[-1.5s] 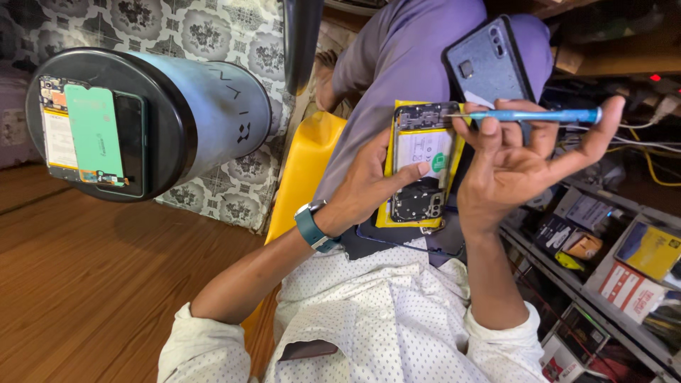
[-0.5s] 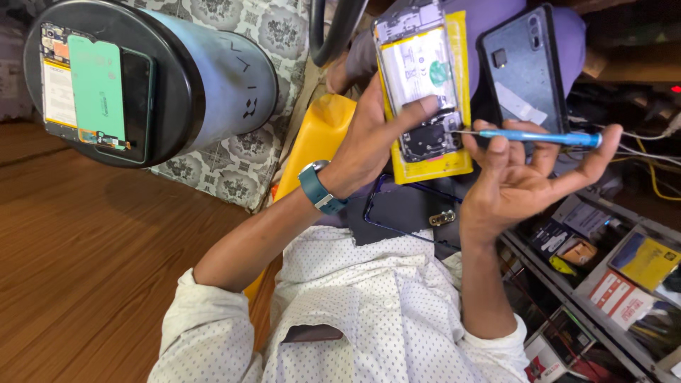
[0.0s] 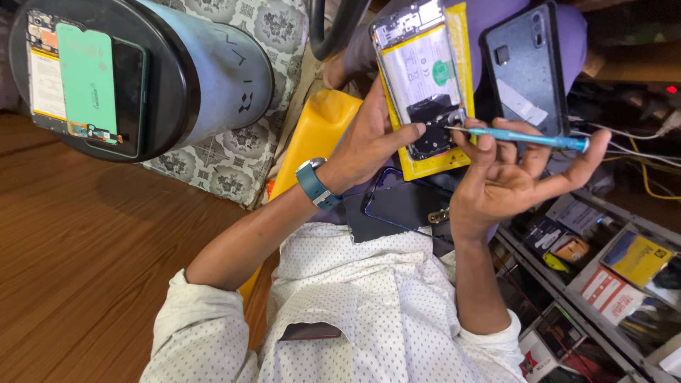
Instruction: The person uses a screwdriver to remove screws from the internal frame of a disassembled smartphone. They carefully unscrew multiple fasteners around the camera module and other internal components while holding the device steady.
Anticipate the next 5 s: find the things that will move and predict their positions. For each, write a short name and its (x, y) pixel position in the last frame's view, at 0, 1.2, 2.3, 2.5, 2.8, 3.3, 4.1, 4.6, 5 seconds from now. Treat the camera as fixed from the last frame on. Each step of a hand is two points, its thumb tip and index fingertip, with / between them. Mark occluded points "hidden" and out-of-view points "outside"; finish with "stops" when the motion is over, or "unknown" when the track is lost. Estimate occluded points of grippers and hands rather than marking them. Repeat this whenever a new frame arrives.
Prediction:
blue precision screwdriver: (518, 136) (503, 144) (501, 142) (506, 144) (518, 145) (517, 141) (517, 141) (504, 141) (503, 143)
right hand: (489, 132)/(598, 153) (474, 143)/(575, 155) (471, 140)/(573, 153) (478, 141)/(582, 160) (493, 138)/(596, 163) (489, 136)/(591, 155) (489, 136)/(590, 154) (478, 137)/(579, 151) (477, 139)/(578, 154)

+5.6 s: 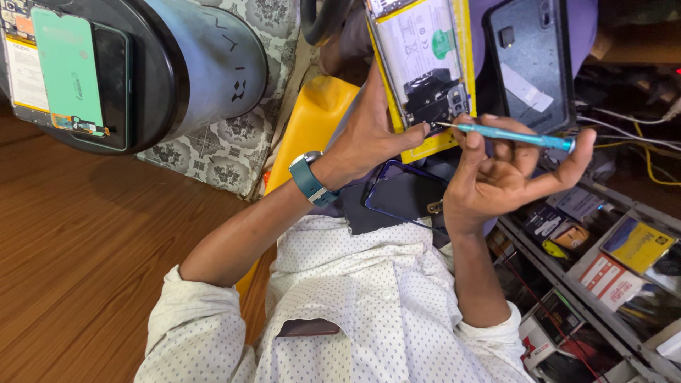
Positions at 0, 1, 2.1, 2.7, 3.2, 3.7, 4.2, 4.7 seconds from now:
opened smartphone with yellow packet: (420, 59) (420, 59) (421, 56) (423, 55) (422, 58) (428, 59) (437, 48) (419, 54)
blue precision screwdriver: (507, 134) (465, 137) (480, 120) (481, 124) (481, 127) (493, 132) (674, 98) (641, 76)
left hand: (426, 133)/(402, 39) (431, 113)/(405, 35) (430, 107)/(406, 31) (431, 106)/(410, 33) (435, 107)/(414, 34) (441, 108)/(426, 42) (442, 100)/(429, 40) (420, 116)/(392, 31)
right hand: (478, 131)/(583, 151) (450, 130)/(510, 130) (455, 119)/(541, 122) (457, 116)/(542, 117) (456, 123)/(527, 122) (467, 125)/(540, 126) (606, 85)/outside (597, 71)/outside

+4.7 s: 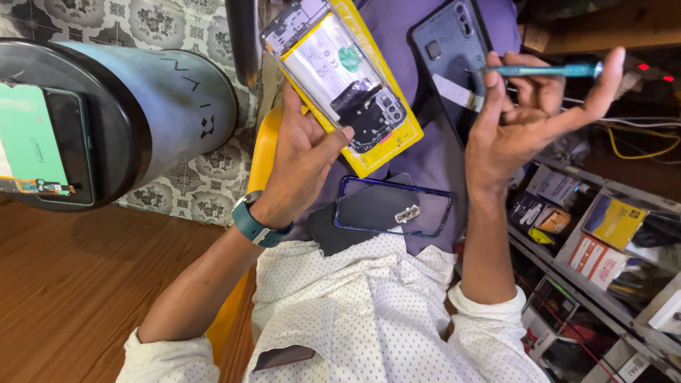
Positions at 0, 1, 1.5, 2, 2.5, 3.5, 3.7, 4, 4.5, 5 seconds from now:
blue precision screwdriver: (535, 70) (414, 143) (415, 140) (415, 140) (411, 142) (394, 155) (403, 157) (408, 150) (422, 125) (422, 130)
right hand: (502, 70)/(611, 81) (384, 140)/(477, 146) (382, 139)/(478, 142) (381, 139)/(480, 141) (380, 141)/(472, 146) (373, 144)/(441, 163) (377, 144)/(457, 165) (382, 141)/(469, 158) (390, 128)/(491, 121) (387, 131)/(490, 129)

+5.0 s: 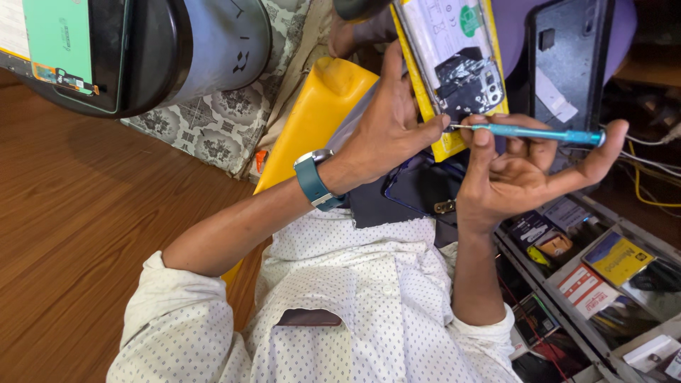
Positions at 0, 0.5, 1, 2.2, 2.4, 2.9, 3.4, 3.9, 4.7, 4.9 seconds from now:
opened smartphone with yellow packet: (450, 45) (452, 44) (452, 44) (467, 47) (472, 54) (471, 91) (470, 89) (466, 82) (482, 179) (474, 227)
blue precision screwdriver: (530, 133) (532, 142) (527, 141) (484, 119) (484, 143) (484, 158) (484, 170) (484, 182) (584, 229) (608, 210)
left hand: (447, 121)/(423, 34) (448, 120)/(423, 33) (449, 118)/(425, 36) (458, 94)/(447, 11) (459, 112)/(443, 24) (455, 146)/(439, 64) (460, 142)/(444, 64) (460, 135)/(437, 47) (424, 222)/(469, 157) (401, 187)/(460, 176)
right hand: (485, 125)/(613, 150) (493, 130)/(618, 165) (484, 130)/(604, 163) (458, 135)/(519, 123) (459, 147)/(514, 147) (461, 175)/(471, 164) (460, 174)/(477, 168) (468, 174)/(482, 174) (535, 219)/(558, 193) (544, 225)/(551, 194)

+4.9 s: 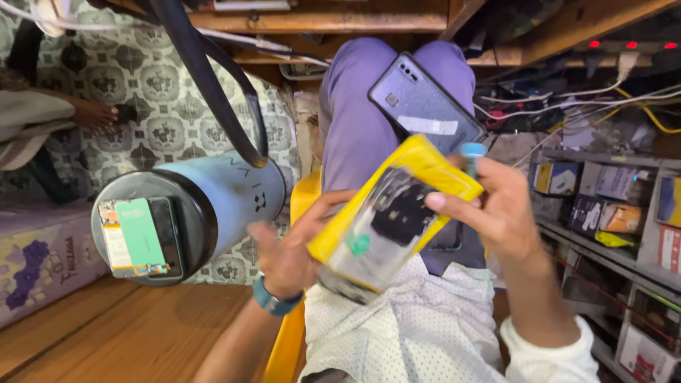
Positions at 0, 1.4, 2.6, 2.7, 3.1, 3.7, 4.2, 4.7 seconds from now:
opened smartphone with yellow packet: (383, 229) (341, 177) stops
blue precision screwdriver: (471, 162) (480, 77) (398, 123) (400, 123) (395, 127) (395, 127) (396, 124) (377, 107)
left hand: (282, 229)/(348, 198) (323, 158)/(327, 143) (343, 159)/(324, 134) (344, 159)/(326, 135) (345, 160)/(328, 139) (344, 159)/(326, 137) stops
right hand: (431, 200)/(428, 173) (469, 93)/(534, 64) (382, 131)/(452, 106) (383, 131)/(454, 106) (378, 135)/(443, 110) (379, 135)/(443, 116) (381, 133)/(446, 118) (365, 114)/(425, 90)

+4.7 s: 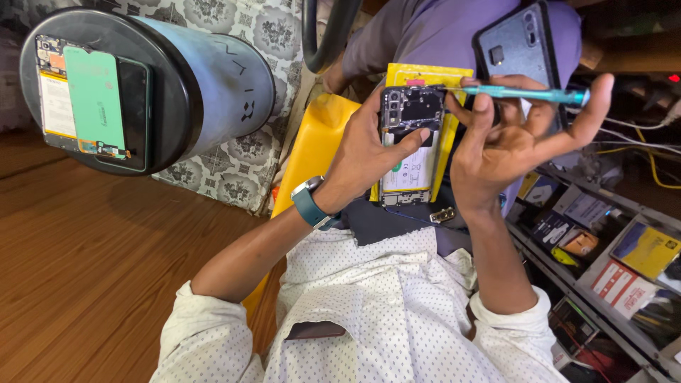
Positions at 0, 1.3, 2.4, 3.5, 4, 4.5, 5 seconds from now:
blue precision screwdriver: (516, 93) (464, 69) (474, 67) (475, 84) (458, 88) (639, 88) (632, 81)
left hand: (428, 135)/(414, 91) (428, 134)/(417, 96) (430, 134)/(420, 101) (430, 139)/(419, 99) (429, 141)/(424, 104) (416, 114)/(428, 101) (384, 97)/(418, 105)
right hand: (488, 92)/(599, 103) (440, 72)/(498, 33) (440, 74)/(503, 35) (451, 90)/(512, 69) (444, 91)/(483, 64) (602, 85)/outside (595, 78)/outside

